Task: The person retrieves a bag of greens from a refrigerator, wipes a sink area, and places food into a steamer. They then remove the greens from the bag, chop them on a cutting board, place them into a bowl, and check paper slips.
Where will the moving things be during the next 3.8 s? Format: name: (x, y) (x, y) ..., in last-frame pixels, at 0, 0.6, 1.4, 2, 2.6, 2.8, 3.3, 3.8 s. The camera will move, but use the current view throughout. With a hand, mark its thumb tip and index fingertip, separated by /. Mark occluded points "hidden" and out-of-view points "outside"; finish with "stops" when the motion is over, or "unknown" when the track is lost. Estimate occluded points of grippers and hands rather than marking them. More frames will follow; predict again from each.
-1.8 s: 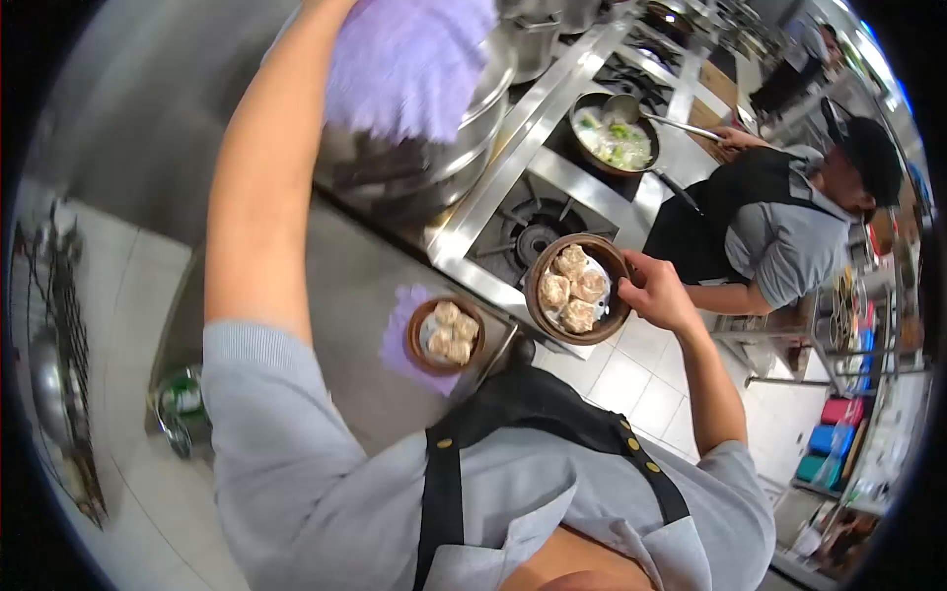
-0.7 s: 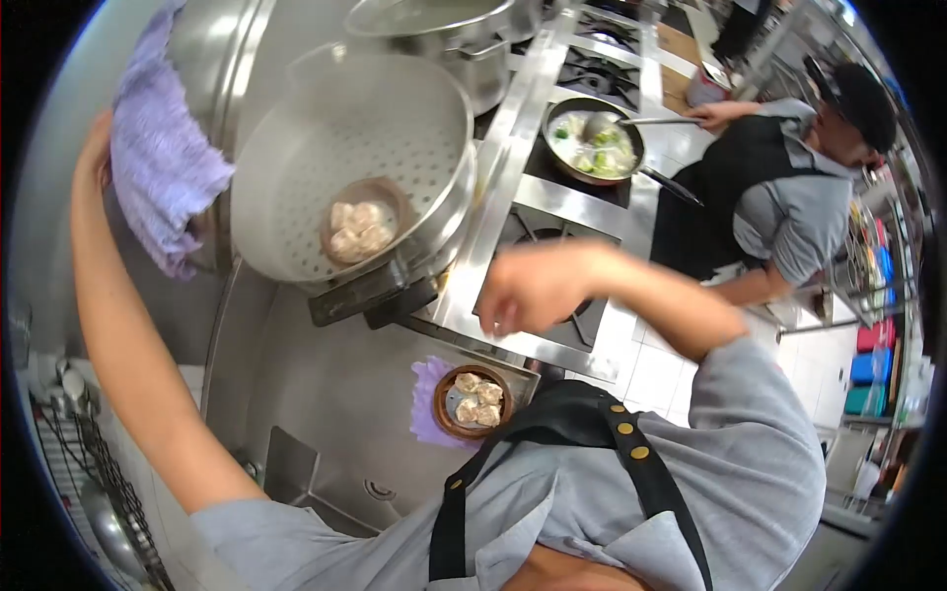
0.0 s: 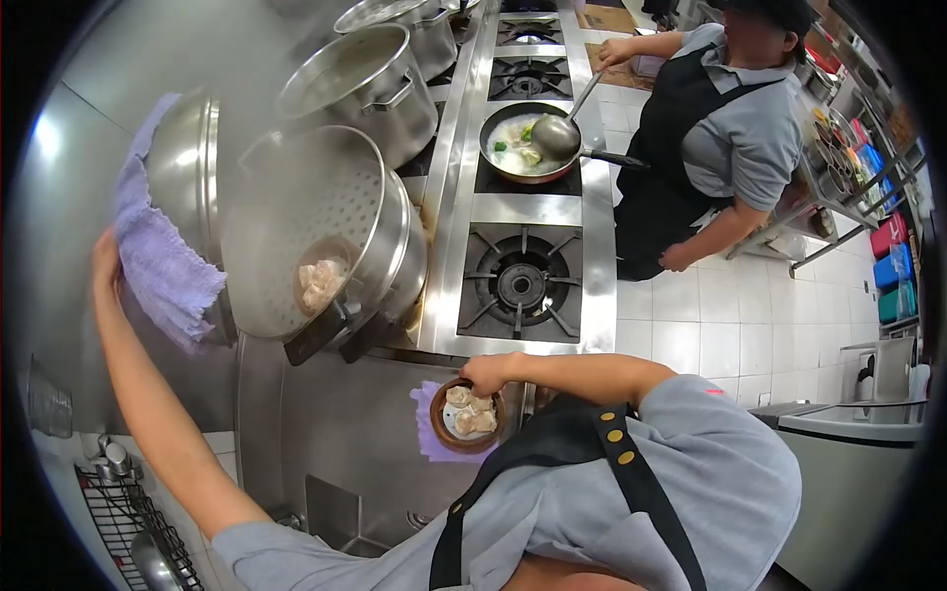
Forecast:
bamboo basket of dumplings: (468, 415) (337, 182) hidden hidden hidden hidden hidden hidden
metal steamer lid: (180, 207) (206, 225) (299, 215) (304, 205) stops
large fluffy purple towel: (160, 259) (176, 250) (265, 206) (265, 191) stops
left hand: (117, 219)/(127, 216) (119, 204)/(131, 207) (203, 151)/(189, 157) (575, 238)/(583, 185) (681, 377)/(663, 367) (746, 347)/(740, 345) (878, 299)/(873, 298) (891, 258)/(888, 256)
right hand: (479, 391)/(474, 383) (363, 113)/(347, 111) (567, 280)/(545, 262) (697, 463)/(692, 450) (808, 364)/(810, 347) (842, 343)/(844, 334) (869, 341)/(868, 337) (907, 259)/(906, 249)

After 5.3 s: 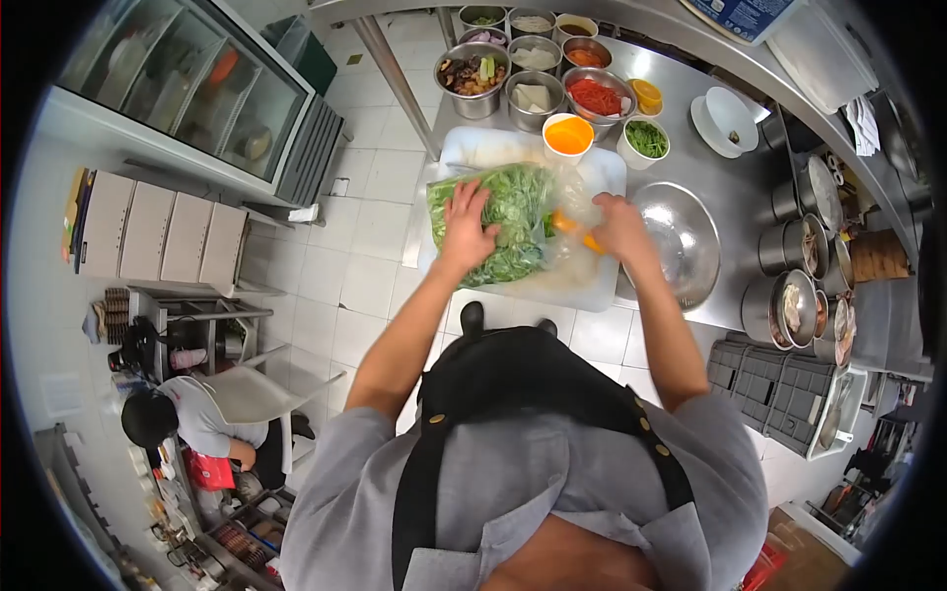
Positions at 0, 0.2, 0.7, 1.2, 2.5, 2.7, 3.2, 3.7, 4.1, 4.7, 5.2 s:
clear plastic bag: (511, 225) (503, 223) (506, 234) (466, 241) (524, 251) (517, 248) (517, 248) (479, 223) (404, 226) (356, 322) (311, 206)
bunch of leafy greens: (493, 225) (481, 224) (498, 239) (456, 240) (506, 238) (499, 234) (498, 234) (514, 229) (527, 227) (528, 230) (545, 237)
left hand: (499, 226)/(486, 192) (547, 220)/(536, 214) (497, 194)/(492, 193) (524, 208)/(521, 207) (447, 199)/(453, 199) (476, 166)/(481, 169) (465, 162)/(462, 167) (417, 190)/(414, 191) (323, 218)/(323, 215) (329, 328)/(330, 327) (288, 191)/(293, 179)
right hand: (603, 216)/(597, 209) (600, 217)/(593, 205) (614, 250)/(615, 246) (524, 236)/(512, 226) (530, 273)/(531, 237) (529, 269)/(521, 233) (533, 275)/(524, 231) (547, 252)/(539, 215) (550, 244)/(534, 209) (541, 259)/(527, 187) (344, 176)/(357, 144)

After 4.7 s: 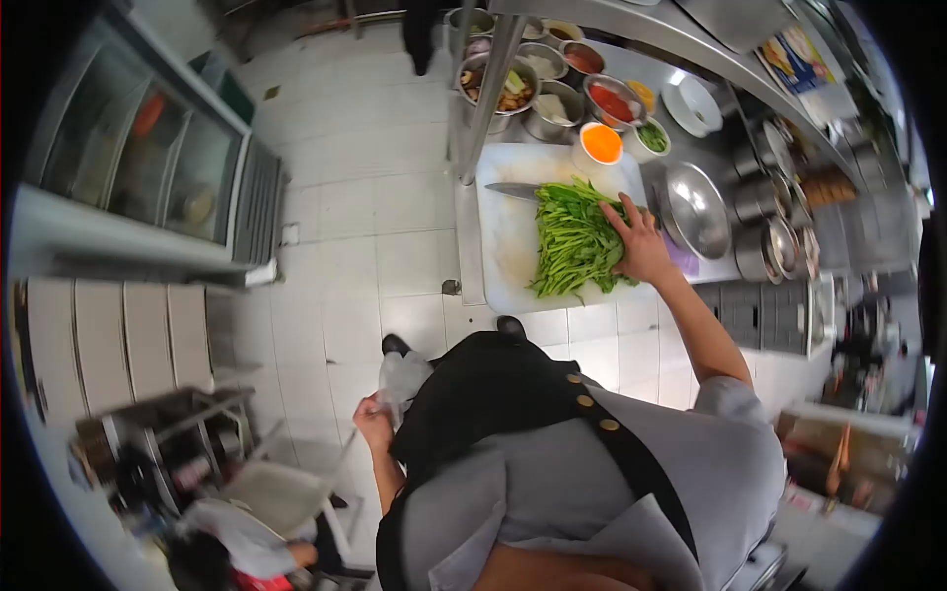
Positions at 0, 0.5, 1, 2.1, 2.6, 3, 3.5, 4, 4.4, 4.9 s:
clear plastic bag: (402, 381) (315, 257) (265, 49) hidden hidden hidden hidden hidden hidden hidden
bunch of leafy greens: (579, 238) (595, 242) (595, 242) (595, 242) (595, 242) (595, 242) (604, 245) (609, 244) (592, 241) (588, 236)
long knife with orange handle: (521, 191) (521, 191) (521, 191) (521, 191) (521, 191) (632, 224) (648, 250) (679, 306) (684, 326) (647, 261)
left hand: (381, 399)/(382, 397) (295, 250)/(296, 233) (239, 200)/(240, 204) (311, 257)/(318, 249) (511, 260)/(508, 206) (616, 262)/(625, 195) (611, 255)/(618, 191) (612, 217)/(596, 168) (575, 184)/(577, 180) (549, 185)/(556, 180)
right hand: (620, 264)/(604, 201) (422, 216)/(435, 173) (268, 34)/(268, 36) (298, 273)/(292, 260) (676, 257)/(677, 236) (655, 238)/(651, 216) (672, 267)/(671, 247) (692, 351)/(692, 343) (672, 385)/(673, 378) (641, 333)/(645, 340)

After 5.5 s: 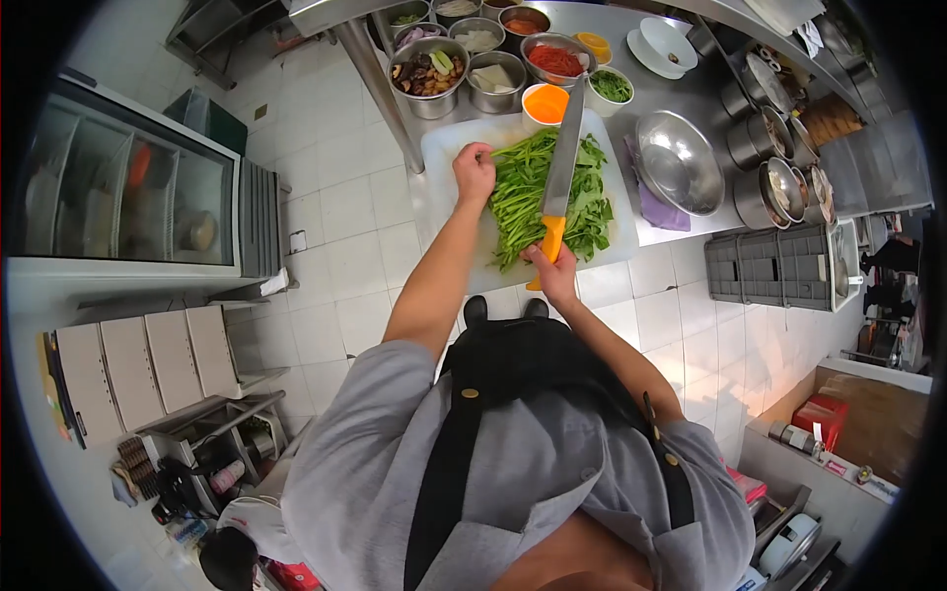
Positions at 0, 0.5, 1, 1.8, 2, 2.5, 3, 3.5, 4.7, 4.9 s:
long knife with orange handle: (561, 180) (553, 218) (558, 225) (558, 227) (556, 227) (540, 221) (540, 219) (538, 216) (534, 208) (531, 203)
left hand: (481, 152)/(487, 148) (492, 172)/(492, 157) (512, 190)/(501, 176) (503, 191)/(492, 187) (500, 194)/(491, 190) (500, 185)/(496, 180) (531, 248)/(511, 209) (492, 158)/(492, 145) (506, 147)/(507, 143) (496, 141)/(495, 138)
right hand: (532, 245)/(534, 243) (574, 287)/(587, 255) (577, 293)/(588, 258) (580, 292)/(590, 253) (581, 292)/(589, 253) (566, 291)/(572, 248) (570, 288)/(572, 243) (563, 290)/(565, 245) (562, 260)/(556, 214) (564, 260)/(556, 215)

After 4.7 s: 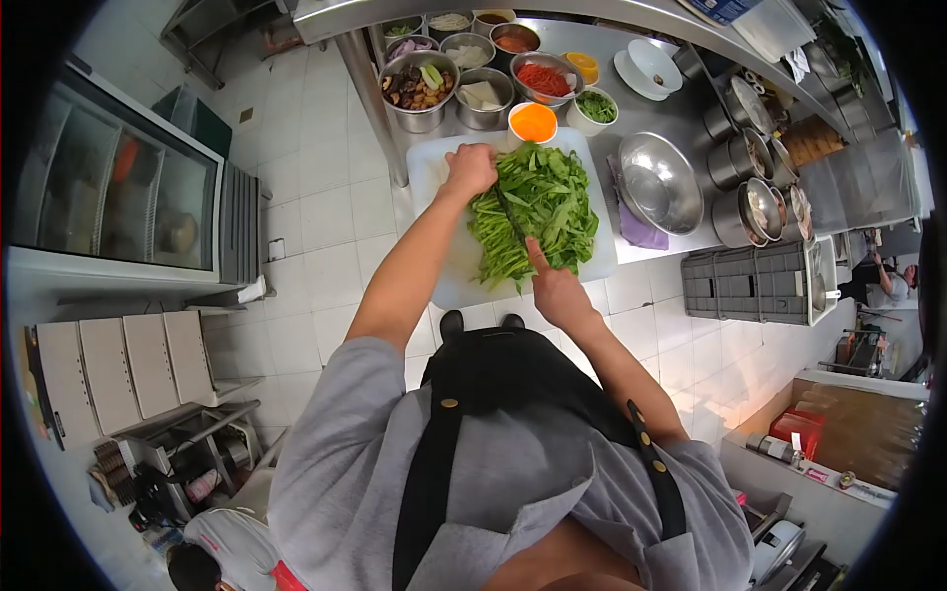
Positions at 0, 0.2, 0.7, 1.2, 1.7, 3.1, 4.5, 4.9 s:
long knife with orange handle: (515, 226) (513, 222) (512, 223) (517, 231) (517, 234) (596, 203) (562, 211) (559, 212)
left hand: (490, 164)/(490, 161) (480, 158)/(479, 155) (475, 159)/(477, 155) (510, 249)/(493, 211) (508, 253)/(491, 215) (506, 113)/(500, 114) (530, 185)/(510, 157) (528, 197)/(514, 166)
right hand: (541, 278)/(536, 233) (543, 278)/(537, 234) (542, 275)/(536, 233) (538, 271)/(534, 230) (542, 289)/(540, 245) (601, 269)/(613, 247) (580, 273)/(586, 230) (586, 269)/(586, 228)

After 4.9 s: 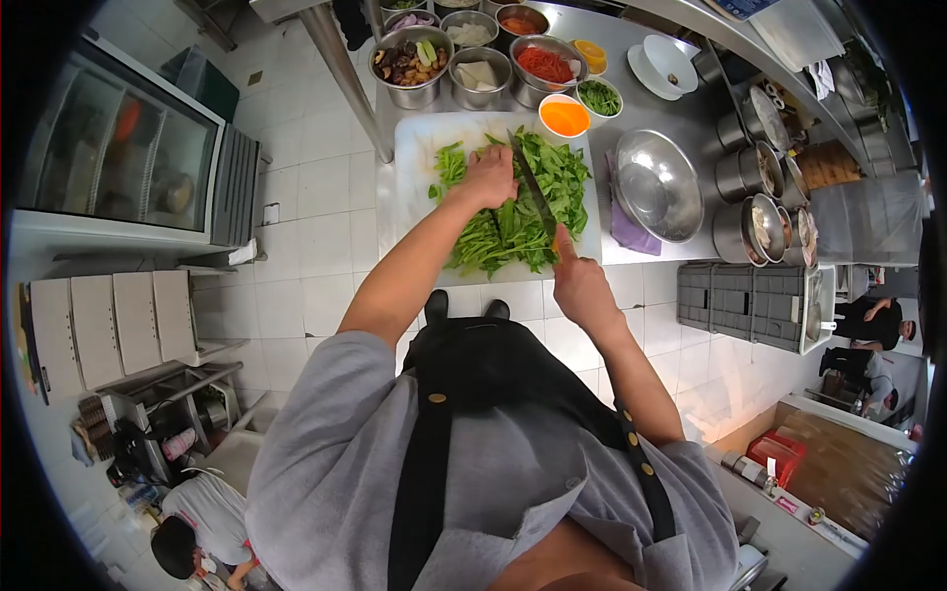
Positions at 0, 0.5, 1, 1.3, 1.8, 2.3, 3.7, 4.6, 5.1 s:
long knife with orange handle: (540, 204) (536, 198) (546, 221) (541, 237) (543, 235) (548, 233) (735, 218) (613, 223) (720, 197)
small purple cloth: (632, 230) (632, 230) (632, 230) (632, 230) (632, 230) (632, 230) (634, 241) (617, 230) (521, 335)
left hand: (514, 184)/(503, 151) (511, 192)/(507, 156) (511, 199)/(506, 154) (514, 186)/(508, 156) (522, 193)/(509, 156) (525, 191)/(512, 154) (642, 224)/(633, 219) (651, 251)/(643, 248) (531, 308)/(539, 283)
right hand: (562, 267)/(567, 224) (552, 249)/(558, 209) (565, 282)/(569, 238) (549, 274)/(556, 232) (555, 285)/(562, 243) (556, 278)/(563, 237) (738, 272)/(745, 267) (659, 279)/(667, 259) (718, 260)/(725, 253)

